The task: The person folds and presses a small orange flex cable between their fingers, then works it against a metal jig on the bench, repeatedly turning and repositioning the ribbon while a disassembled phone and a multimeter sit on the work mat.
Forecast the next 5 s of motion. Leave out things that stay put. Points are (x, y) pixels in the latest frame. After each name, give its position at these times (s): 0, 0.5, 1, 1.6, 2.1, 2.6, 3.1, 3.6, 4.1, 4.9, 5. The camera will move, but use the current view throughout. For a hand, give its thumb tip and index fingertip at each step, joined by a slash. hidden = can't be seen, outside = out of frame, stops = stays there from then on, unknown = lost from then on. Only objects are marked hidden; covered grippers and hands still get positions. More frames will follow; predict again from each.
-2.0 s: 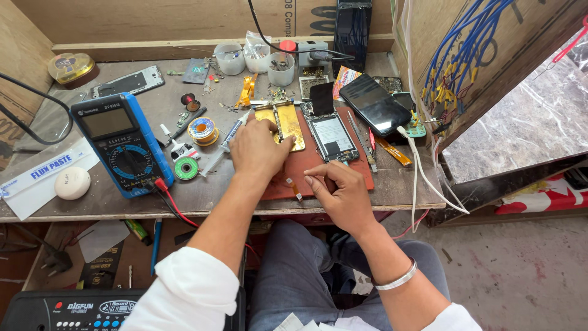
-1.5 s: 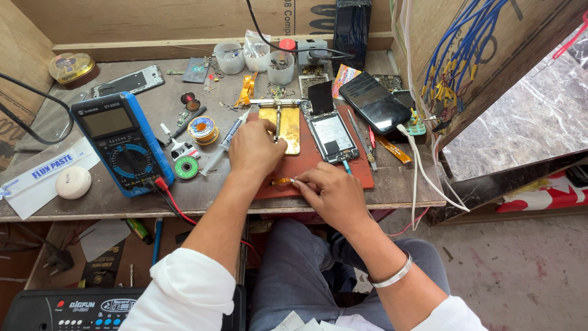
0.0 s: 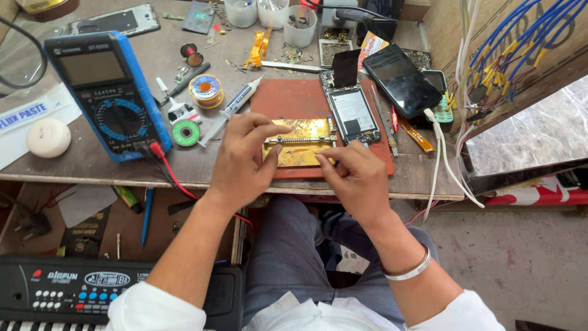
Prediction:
small metal blade: hidden hidden (330, 184) (329, 171) (322, 174) (306, 159) (309, 160) (314, 156) (324, 154) hidden hidden
left hand: (279, 150)/(288, 130) (285, 172)/(291, 163) (290, 175)/(294, 167) (290, 172)/(292, 166) (291, 174)/(294, 167) (288, 176)/(290, 169) (292, 179)/(295, 167) (295, 175)/(291, 167) (294, 171)/(291, 162) (297, 171)/(297, 163) (299, 172)/(297, 165)
right hand: (320, 157)/(323, 152) (314, 168)/(310, 157) (338, 172)/(342, 160) (346, 166)/(350, 166) (333, 174)/(339, 161) (316, 165)/(316, 160) (317, 164)/(318, 161) (321, 162)/(323, 159) (329, 159)/(331, 148) (313, 177)/(313, 162) (313, 175)/(312, 165)

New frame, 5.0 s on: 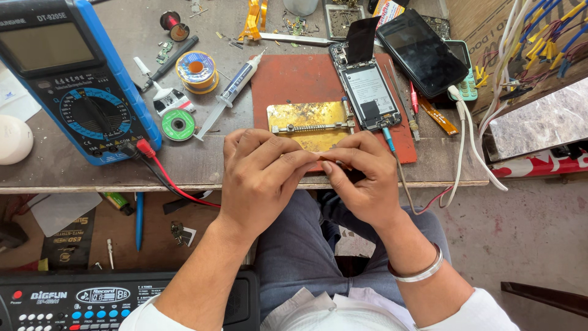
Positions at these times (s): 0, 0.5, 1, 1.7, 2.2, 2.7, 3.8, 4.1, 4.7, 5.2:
small orange flex cable: (321, 159) (322, 173) (317, 168) (318, 172) (318, 171) (322, 161) (317, 153) (314, 152) (314, 158) (312, 159)
left hand: (312, 163)/(310, 155) (311, 173)/(312, 171) (308, 167)/(309, 161) (313, 171)/(312, 166) (309, 173)/(309, 166) (306, 169)/(310, 161) (302, 163)/(305, 152) (301, 168)/(307, 158) (299, 180)/(306, 161) (300, 176)/(304, 161)
right hand: (325, 164)/(324, 153) (327, 180)/(329, 171) (323, 174)/(325, 166) (325, 180)/(326, 170) (324, 179)/(324, 170) (334, 162)/(335, 158) (338, 155)/(320, 136) (331, 156)/(327, 145) (333, 162)/(327, 150) (329, 163)/(325, 154)

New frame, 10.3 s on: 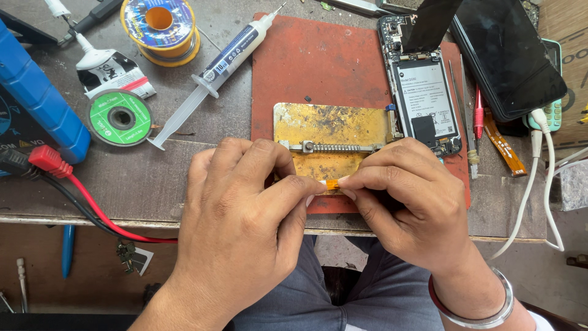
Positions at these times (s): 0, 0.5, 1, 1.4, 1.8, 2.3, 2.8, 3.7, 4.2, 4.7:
small orange flex cable: (332, 185) (332, 185) (329, 184) (329, 185) (329, 184) (330, 185) (335, 184) (339, 164) (338, 177) (344, 186)
left hand: (309, 202)/(311, 189) (308, 201)/(312, 189) (309, 200)/(310, 187) (308, 200)/(311, 188) (307, 198)/(310, 188) (308, 200)/(310, 190) (309, 199)/(313, 189) (323, 194)/(319, 181) (329, 214)/(323, 204) (324, 229)/(339, 211)
right hand: (352, 191)/(350, 178) (352, 192)/(349, 180) (350, 192)/(344, 178) (352, 194)/(343, 180) (355, 192)/(345, 180) (355, 192)/(348, 179) (357, 185)/(359, 171) (368, 156)/(375, 150) (353, 169)/(357, 164) (354, 172)/(356, 170)

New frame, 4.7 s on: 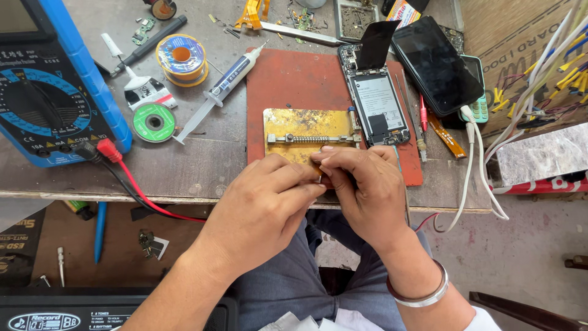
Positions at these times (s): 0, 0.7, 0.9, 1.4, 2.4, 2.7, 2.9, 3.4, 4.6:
small orange flex cable: (321, 175) (313, 162) (308, 168) (339, 180) (325, 178) (326, 184) (326, 178) (318, 174) (312, 170)
small metal blade: hidden hidden hidden hidden hidden hidden hidden (348, 163) (328, 172)
left hand: (307, 208)/(317, 192) (303, 191)/(309, 179) (306, 190)/(304, 170) (308, 199)/(312, 186) (316, 207)/(318, 178) (318, 210)/(321, 185) (315, 206)/(317, 179) (318, 196)/(312, 168) (320, 195)/(303, 161)
right hand: (329, 165)/(329, 162) (332, 164)/(338, 161) (334, 167)/(343, 165) (339, 160)/(346, 157) (342, 163)/(349, 162) (337, 163)/(346, 161) (334, 164)/(342, 161) (351, 161)/(362, 160) (338, 175)/(340, 163)

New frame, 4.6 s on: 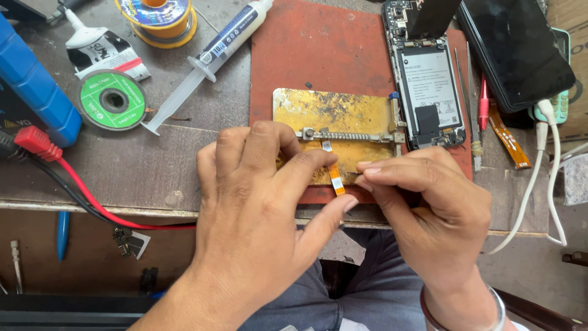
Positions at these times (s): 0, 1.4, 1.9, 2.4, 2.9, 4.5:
right hand: (366, 177)/(373, 165) (350, 172)/(351, 163) (353, 173)/(346, 166) (355, 173)/(348, 166) (354, 172)/(348, 166) (353, 176)/(352, 168)

